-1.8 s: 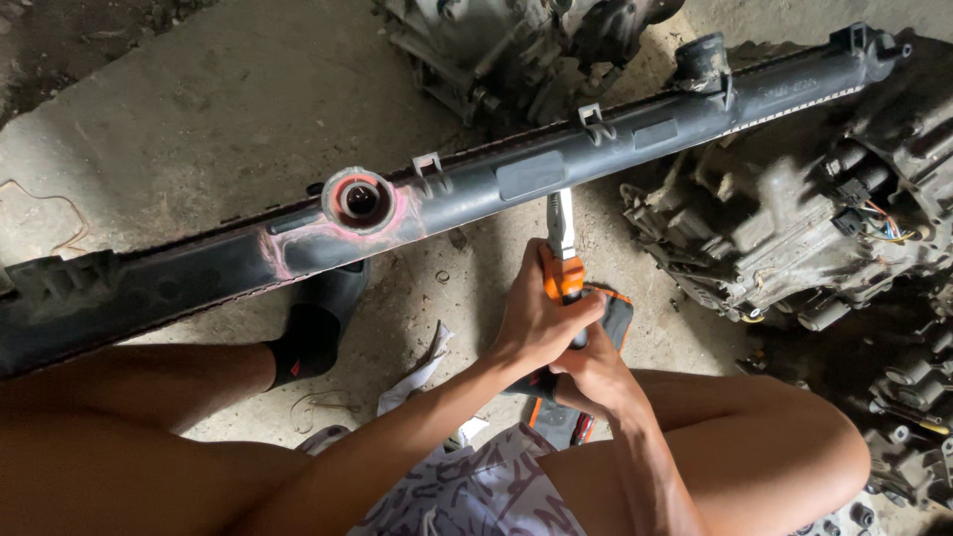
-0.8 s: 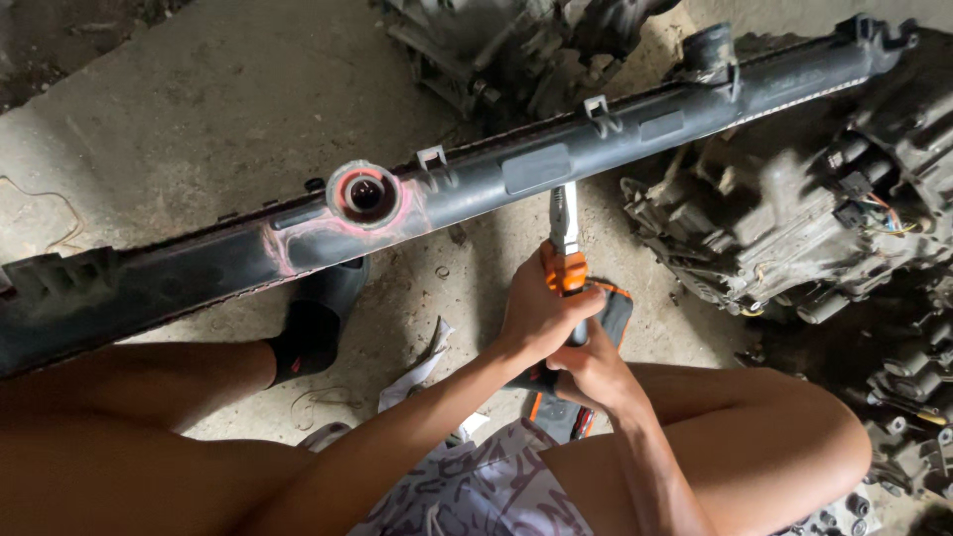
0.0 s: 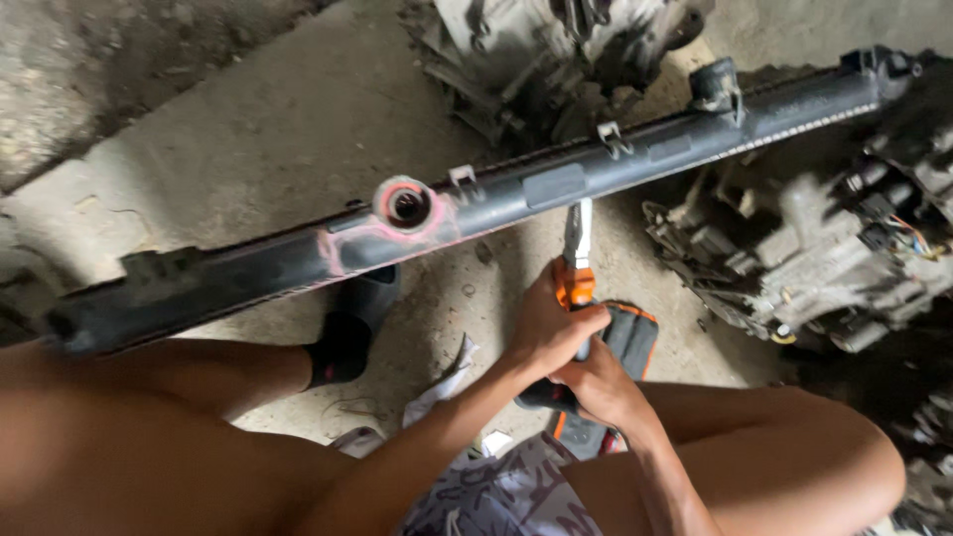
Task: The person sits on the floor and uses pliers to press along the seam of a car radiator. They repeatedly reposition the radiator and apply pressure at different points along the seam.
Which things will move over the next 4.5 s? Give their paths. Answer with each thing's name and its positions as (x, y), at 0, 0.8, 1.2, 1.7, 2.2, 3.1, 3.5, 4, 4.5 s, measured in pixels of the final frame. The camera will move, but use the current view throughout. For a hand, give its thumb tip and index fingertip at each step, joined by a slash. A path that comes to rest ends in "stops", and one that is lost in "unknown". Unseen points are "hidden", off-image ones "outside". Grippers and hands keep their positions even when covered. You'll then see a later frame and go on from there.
orange-handled pliers: (578, 278) (567, 299) (563, 290) (562, 288) (576, 305) (496, 270) (496, 270) (472, 276) (457, 284)
left hand: (603, 308)/(584, 283) (596, 327)/(561, 309) (598, 313)/(560, 296) (597, 310)/(558, 288) (591, 323)/(571, 301) (488, 229)/(489, 157) (484, 235)/(488, 159) (441, 224)/(435, 129) (441, 226)/(413, 207)
right hand: (553, 368)/(561, 341) (550, 383)/(556, 352) (550, 375)/(554, 345) (542, 363)/(551, 336) (543, 362)/(545, 322) (468, 276)/(472, 255) (472, 283)/(468, 269) (457, 290)/(457, 263) (446, 288)/(447, 268)

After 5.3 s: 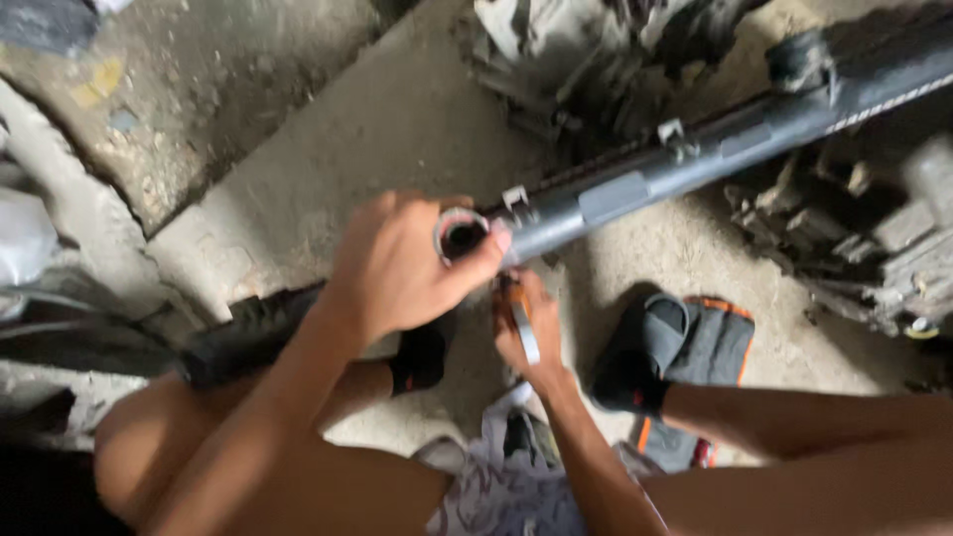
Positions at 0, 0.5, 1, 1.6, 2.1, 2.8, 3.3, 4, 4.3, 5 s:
car radiator with black plastic tank: (543, 226) (555, 224) (561, 222) (567, 219) (572, 217) (581, 210) (589, 210) (593, 205) (594, 199) (596, 193)
orange-handled pliers: (518, 308) (514, 320) (501, 311) (506, 326) (508, 330) (486, 323) (488, 322) (479, 338) (474, 321) (451, 330)
left hand: (505, 241)/(475, 227) (508, 240)/(481, 230) (510, 242)/(483, 233) (517, 242)/(484, 235) (520, 243)/(495, 226) (522, 243)/(491, 233) (528, 241)/(502, 226) (531, 238)/(502, 227) (528, 240)/(511, 226) (395, 300)/(387, 249)
right hand: (506, 305)/(505, 271) (501, 301)/(504, 278) (495, 312)/(494, 279) (485, 304)/(488, 266) (482, 301)/(483, 275) (465, 312)/(473, 299) (457, 315)/(463, 309) (453, 319)/(463, 311) (460, 313)/(465, 301) (425, 326)/(430, 307)

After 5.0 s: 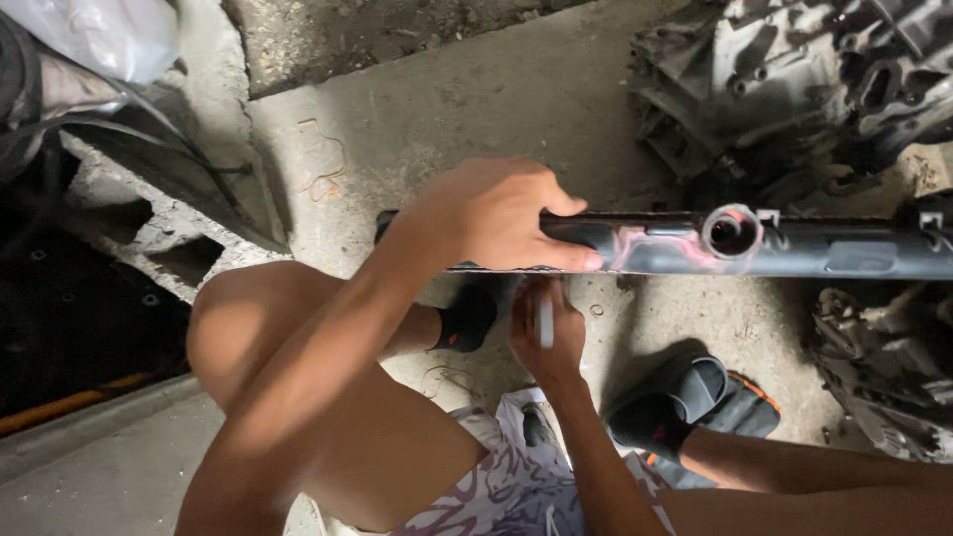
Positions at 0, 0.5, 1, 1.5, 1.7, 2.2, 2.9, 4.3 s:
orange-handled pliers: (542, 313) (509, 330) (474, 304) (461, 310) (467, 324) (453, 349) (471, 334) (501, 302)
left hand: (597, 268)/(579, 216) (591, 269)/(580, 210) (592, 282)/(580, 223) (594, 278)/(574, 231) (596, 282)/(573, 235) (592, 289)/(565, 245) (591, 284)/(567, 240) (587, 271)/(564, 233)
right hand: (517, 298)/(532, 283) (512, 302)/(513, 275) (476, 309)/(485, 286) (466, 317)/(470, 289) (468, 324)/(477, 289) (461, 314)/(469, 299) (473, 326)/(484, 297) (505, 312)/(512, 286)

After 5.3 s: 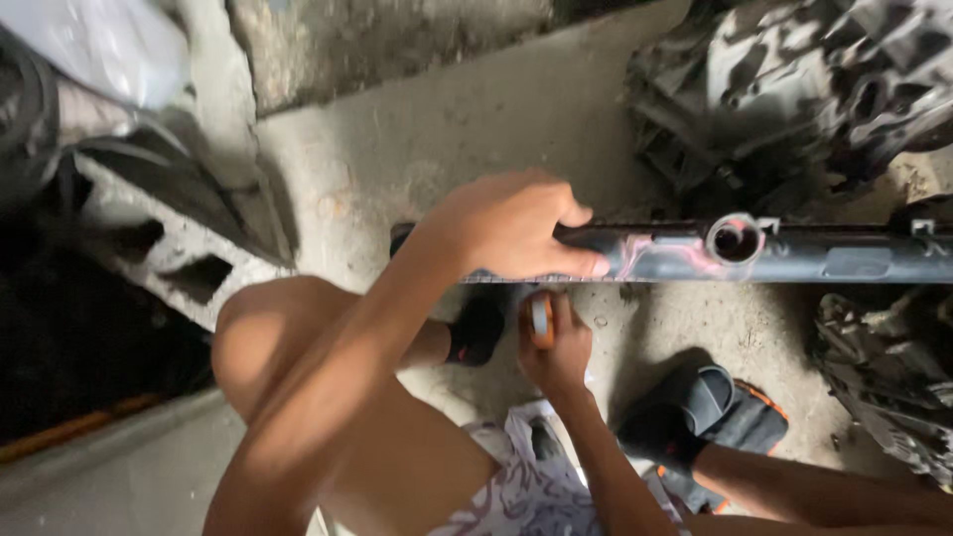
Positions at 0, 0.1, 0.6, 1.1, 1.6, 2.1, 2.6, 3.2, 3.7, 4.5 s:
car radiator with black plastic tank: (782, 255) (783, 256) (771, 252) (707, 237) (649, 256) (641, 260) (639, 260) (677, 260) (708, 261) (724, 250)
orange-handled pliers: (541, 317) (553, 336) (589, 366) outside outside outside outside outside outside outside
left hand: (600, 274)/(577, 226) (597, 275)/(576, 238) (589, 269)/(561, 238) (555, 257)/(529, 197) (534, 281)/(511, 220) (526, 289)/(512, 221) (529, 290)/(514, 221) (584, 305)/(604, 167) (590, 286)/(586, 206) (586, 266)/(554, 207)
right hand: (527, 313)/(535, 304) (530, 315)/(538, 307) (558, 346)/(571, 338) outside outside outside outside outside outside outside

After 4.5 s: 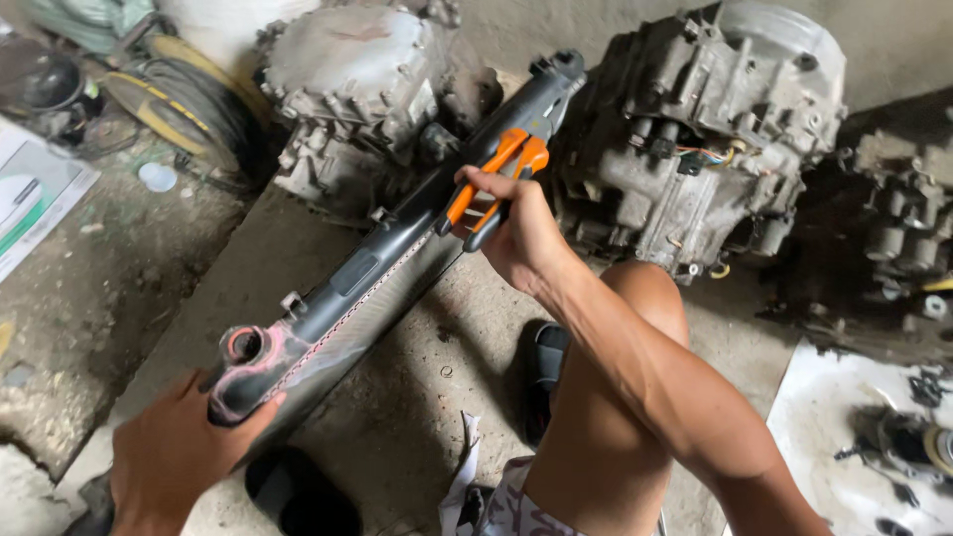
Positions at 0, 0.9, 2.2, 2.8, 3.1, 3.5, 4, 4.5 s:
car radiator with black plastic tank: (357, 305) (383, 310) (376, 300) stops
orange-handled pliers: (506, 167) (546, 146) (588, 185) (541, 235) (540, 237) (529, 262) (509, 347) (499, 344)
left hand: (273, 402)/(219, 386) (335, 391)/(281, 393) (536, 393)/(512, 350) (520, 349)/(515, 346) (509, 349)/(509, 345) (486, 352)/(501, 340) (485, 326)/(498, 306) (467, 327)/(481, 300)
right hand: (476, 174)/(462, 177) (524, 138)/(509, 142) (580, 277)/(536, 226) (554, 324)/(500, 293) (546, 321)/(504, 294) (548, 350)/(499, 310) (552, 411)/(551, 396) (532, 399)/(517, 383)

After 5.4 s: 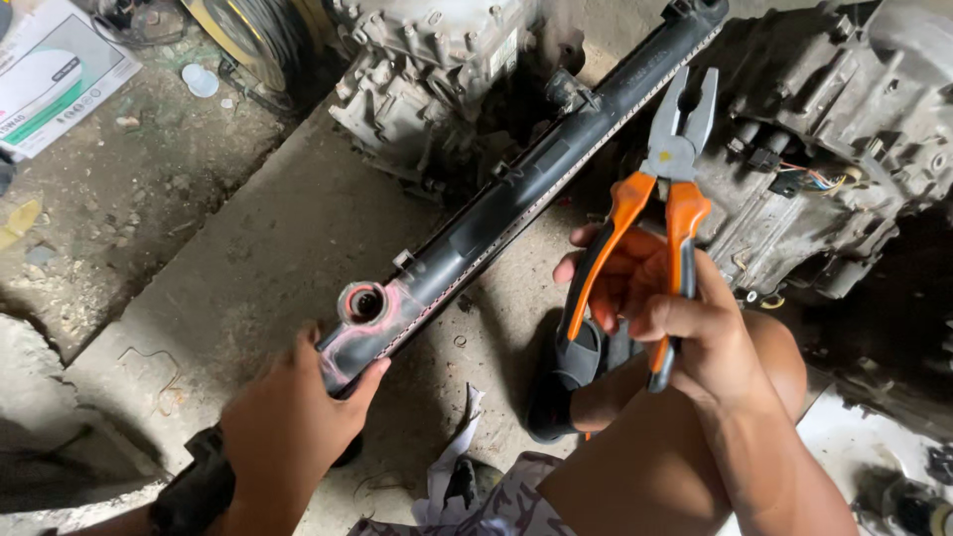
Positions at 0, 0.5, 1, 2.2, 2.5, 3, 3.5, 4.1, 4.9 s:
car radiator with black plastic tank: (432, 275) (423, 267) (401, 250) (381, 258) (378, 252) (376, 252) (367, 253) (373, 262) (377, 290)
orange-handled pliers: (658, 208) (697, 177) (752, 179) (574, 171) (568, 158) (554, 152) (560, 164) (595, 178) (652, 196)
left hand: (379, 367)/(303, 324) (344, 351)/(291, 332) (303, 330)/(250, 311) (287, 328)/(217, 311) (281, 329)/(212, 326) (267, 327)/(220, 311) (265, 331)/(211, 321) (279, 340)/(204, 281) (359, 397)/(334, 362)
right hand: (655, 332)/(582, 240) (686, 287)/(624, 205) (725, 281)/(671, 196) (567, 225)/(536, 183) (549, 207)/(527, 168) (526, 215)/(504, 168) (540, 211)/(516, 167) (576, 238)/(554, 188) (619, 243)/(599, 204)

